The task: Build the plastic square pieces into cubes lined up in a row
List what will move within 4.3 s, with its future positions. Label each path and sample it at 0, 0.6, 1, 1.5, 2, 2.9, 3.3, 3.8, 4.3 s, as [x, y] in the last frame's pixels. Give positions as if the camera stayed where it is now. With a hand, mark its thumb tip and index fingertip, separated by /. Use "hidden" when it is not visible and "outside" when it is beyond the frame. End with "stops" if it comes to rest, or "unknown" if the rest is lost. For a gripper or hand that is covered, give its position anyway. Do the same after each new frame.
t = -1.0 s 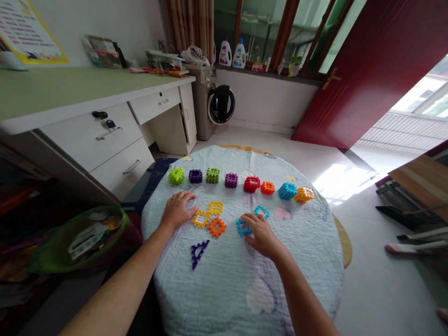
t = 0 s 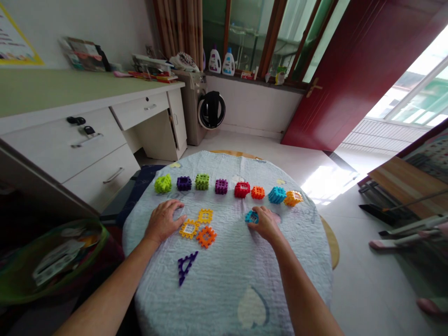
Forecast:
blue square window piece: [251, 217] [284, 190] [280, 189] hidden hidden hidden hidden hidden hidden
blue square frame piece: [250, 218] [284, 191] [280, 191] hidden hidden hidden hidden hidden hidden
yellow square frame piece: [205, 216] [205, 216] [205, 216] [205, 216] [205, 216] [230, 221] stops
yellow square window piece: [189, 229] [189, 229] [189, 229] [189, 229] [189, 229] [189, 229] [186, 230] [213, 212] [224, 206]
right hand: [251, 224]/[252, 212] [283, 198]/[279, 186] [283, 197]/[274, 186] [261, 220]/[254, 207] [245, 232]/[241, 225] [232, 219]/[229, 213] [185, 238]/[186, 229] [217, 209]/[214, 206] [222, 214]/[221, 201]

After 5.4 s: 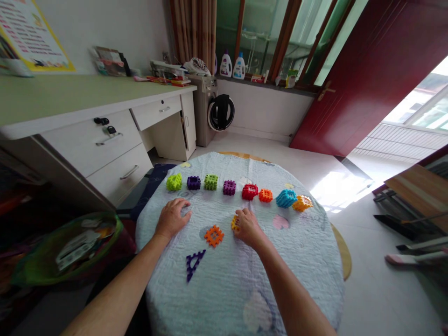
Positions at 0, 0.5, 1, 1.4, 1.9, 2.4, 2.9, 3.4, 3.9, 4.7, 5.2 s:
yellow square frame piece: [235, 225] [272, 189] [300, 200] [307, 198] hidden hidden hidden hidden hidden hidden hidden
yellow square window piece: [236, 222] [272, 187] [299, 198] [306, 197] hidden hidden hidden hidden hidden hidden hidden
orange square piece: [214, 236] [214, 236] [214, 236] [214, 236] [214, 236] [214, 236] [214, 236] [214, 236] [210, 238] [265, 192] hidden
right hand: [237, 230]/[235, 219] [272, 196]/[268, 183] [298, 207]/[292, 194] [309, 204]/[301, 194] [308, 206]/[297, 191] [304, 205]/[301, 189] [303, 215]/[302, 203] [230, 249]/[222, 241] [215, 242]/[205, 236] [271, 198]/[265, 190] [271, 196]/[267, 185]

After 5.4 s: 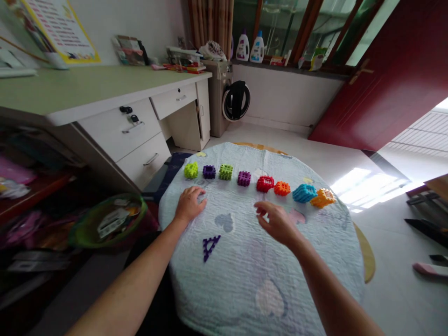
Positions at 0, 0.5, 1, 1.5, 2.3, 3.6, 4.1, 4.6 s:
dark purple triangle piece: [210, 245] [208, 251] [235, 233] [235, 237] [207, 168] hidden hidden hidden
left hand: [204, 200]/[205, 195] [203, 199]/[204, 195] [204, 199]/[205, 195] [204, 199]/[204, 195] [203, 199]/[203, 195] [201, 197]/[201, 195] [201, 198]/[202, 195] [196, 191]/[197, 187]
right hand: [260, 216]/[252, 209] [215, 248]/[207, 248] [241, 251]/[233, 230] [239, 241]/[233, 235] [210, 166]/[206, 167] [286, 232]/[282, 229] stops

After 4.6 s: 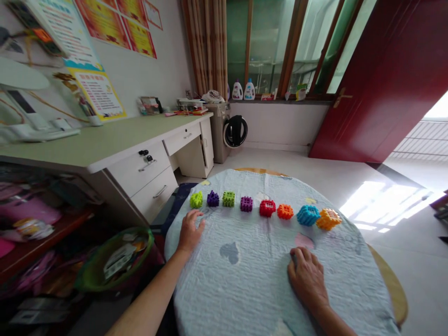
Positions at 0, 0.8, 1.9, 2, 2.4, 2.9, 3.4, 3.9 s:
stack of lime green pieces: [197, 200] [199, 203] [228, 229] [237, 237] [237, 240] stops
stack of green square pieces: [228, 199] [228, 199] [228, 199] [228, 199] [232, 198] [238, 208] [257, 246] [257, 246]
stack of red square pieces: [267, 208] [267, 208] [267, 208] [267, 208] [267, 208] [267, 208] [264, 215] [261, 235]
left hand: [201, 220]/[202, 216] [205, 210]/[203, 201] [230, 240]/[235, 224] [240, 251]/[245, 231] [231, 206]/[236, 190] [237, 220]/[244, 202] [234, 208]/[238, 200] [234, 230]/[239, 230]
right hand: [294, 263]/[290, 256] [295, 263]/[290, 255] [295, 263]/[290, 256] [295, 263]/[290, 256] [296, 264]/[290, 257] [265, 203]/[263, 196] [263, 223]/[263, 209] [257, 222]/[251, 223]

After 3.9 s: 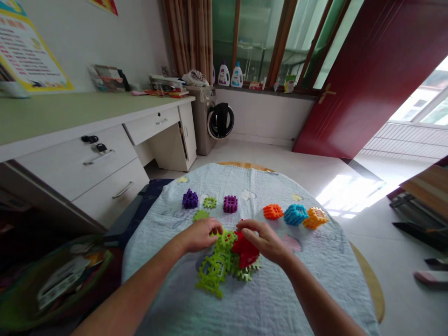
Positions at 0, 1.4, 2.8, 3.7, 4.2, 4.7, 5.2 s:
stack of dark purple pieces: [190, 199] [219, 244] hidden hidden hidden hidden hidden
stack of violet square pieces: [230, 203] [255, 246] hidden hidden hidden hidden hidden
stack of red square pieces: [246, 247] [275, 298] [275, 298] hidden hidden hidden hidden
stack of blue square pieces: [295, 215] [295, 215] [291, 215] [250, 227] [234, 238] stops
stack of yellow square pieces: [315, 217] [315, 217] [315, 217] [315, 217] [309, 220] [297, 228] [272, 243]
left hand: [215, 237]/[221, 236] [216, 236]/[212, 236] [236, 281]/[233, 240] [238, 269]/[245, 256] [237, 285]/[241, 253] [231, 290]/[244, 265] [234, 278]/[239, 252]
right hand: [241, 230]/[235, 230] [256, 230]/[255, 211] [295, 228]/[284, 199] [250, 233]/[246, 213] [303, 222]/[296, 196] [306, 224]/[302, 218] [260, 245]/[254, 223]

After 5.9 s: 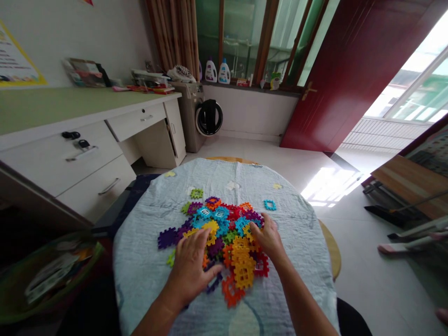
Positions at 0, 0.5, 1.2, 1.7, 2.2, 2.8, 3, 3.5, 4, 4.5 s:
left hand: [214, 262]/[211, 232] [221, 241]/[225, 222] [209, 246]/[204, 218] [214, 213]/[205, 200] [223, 217]/[220, 204] [193, 262]/[185, 229] [203, 299]/[197, 248] [212, 239]/[207, 211] [213, 208]/[212, 199] [208, 211]/[212, 204]
right hand: [252, 223]/[259, 212] [235, 233]/[235, 209] [269, 215]/[264, 204] [229, 237]/[240, 206] unknown

